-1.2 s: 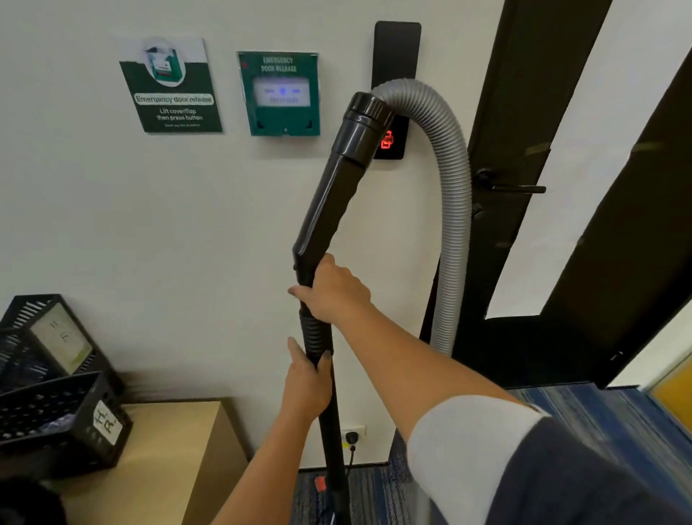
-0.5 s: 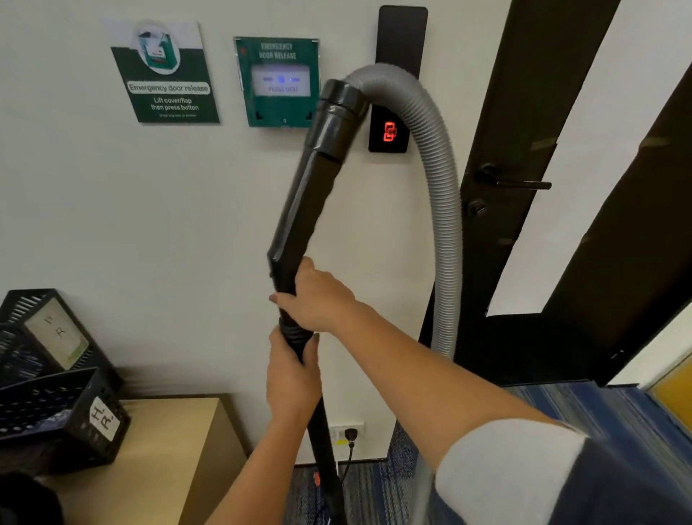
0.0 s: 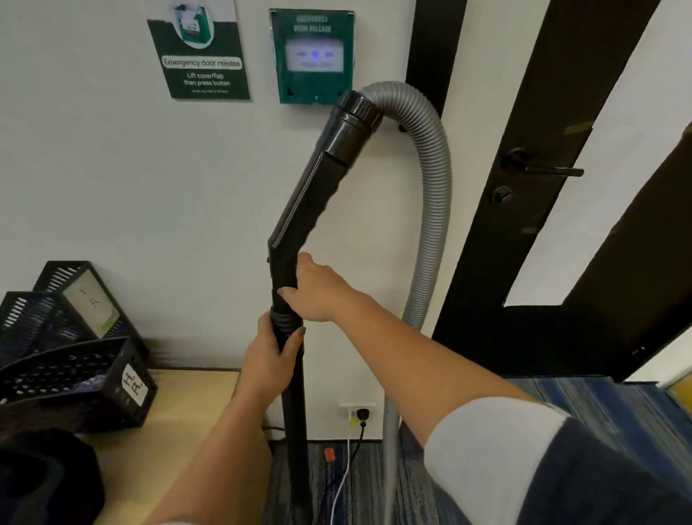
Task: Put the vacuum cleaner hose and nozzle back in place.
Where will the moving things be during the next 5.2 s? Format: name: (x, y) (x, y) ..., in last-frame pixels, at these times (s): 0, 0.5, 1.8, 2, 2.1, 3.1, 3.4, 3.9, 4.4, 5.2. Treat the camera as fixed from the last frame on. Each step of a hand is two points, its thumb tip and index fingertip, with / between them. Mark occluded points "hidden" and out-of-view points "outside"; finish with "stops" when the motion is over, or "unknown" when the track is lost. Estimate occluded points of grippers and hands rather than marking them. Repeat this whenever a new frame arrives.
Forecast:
black vacuum wand with grey hose: (282, 255) (298, 254) (222, 255) (221, 261) (222, 261) (224, 266) (225, 277) (249, 462) (271, 503) (292, 449)
left hand: (299, 329)/(283, 316) (320, 320)/(265, 290) (264, 318)/(233, 306) (272, 318)/(201, 300) (271, 318)/(201, 297) (279, 359)/(200, 334) (260, 493)/(198, 467) outside outside outside
right hand: (279, 289)/(295, 271) (290, 280)/(319, 239) (374, 219)/(398, 172) (374, 221)/(418, 169) (374, 222)/(421, 168) (329, 274)/(378, 206) (269, 394)/(284, 319) outside/(276, 471) (212, 500)/(245, 432) (273, 450)/(309, 394)

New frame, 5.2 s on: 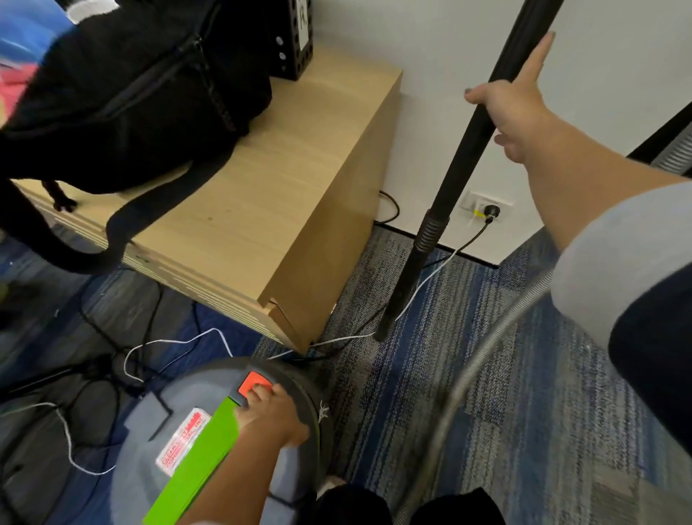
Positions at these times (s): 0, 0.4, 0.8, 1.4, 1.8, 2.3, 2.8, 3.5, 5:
black vacuum wand with grey hose: (484, 119) (486, 114) outside outside outside outside outside outside outside
left hand: (303, 428)/(271, 383) (297, 427)/(275, 391) (441, 242)/(437, 222) outside outside outside outside outside outside
right hand: (469, 99)/(545, 40) (467, 101)/(541, 50) (503, 78)/(528, 43) (525, 26)/(501, 37) outside outside outside outside outside

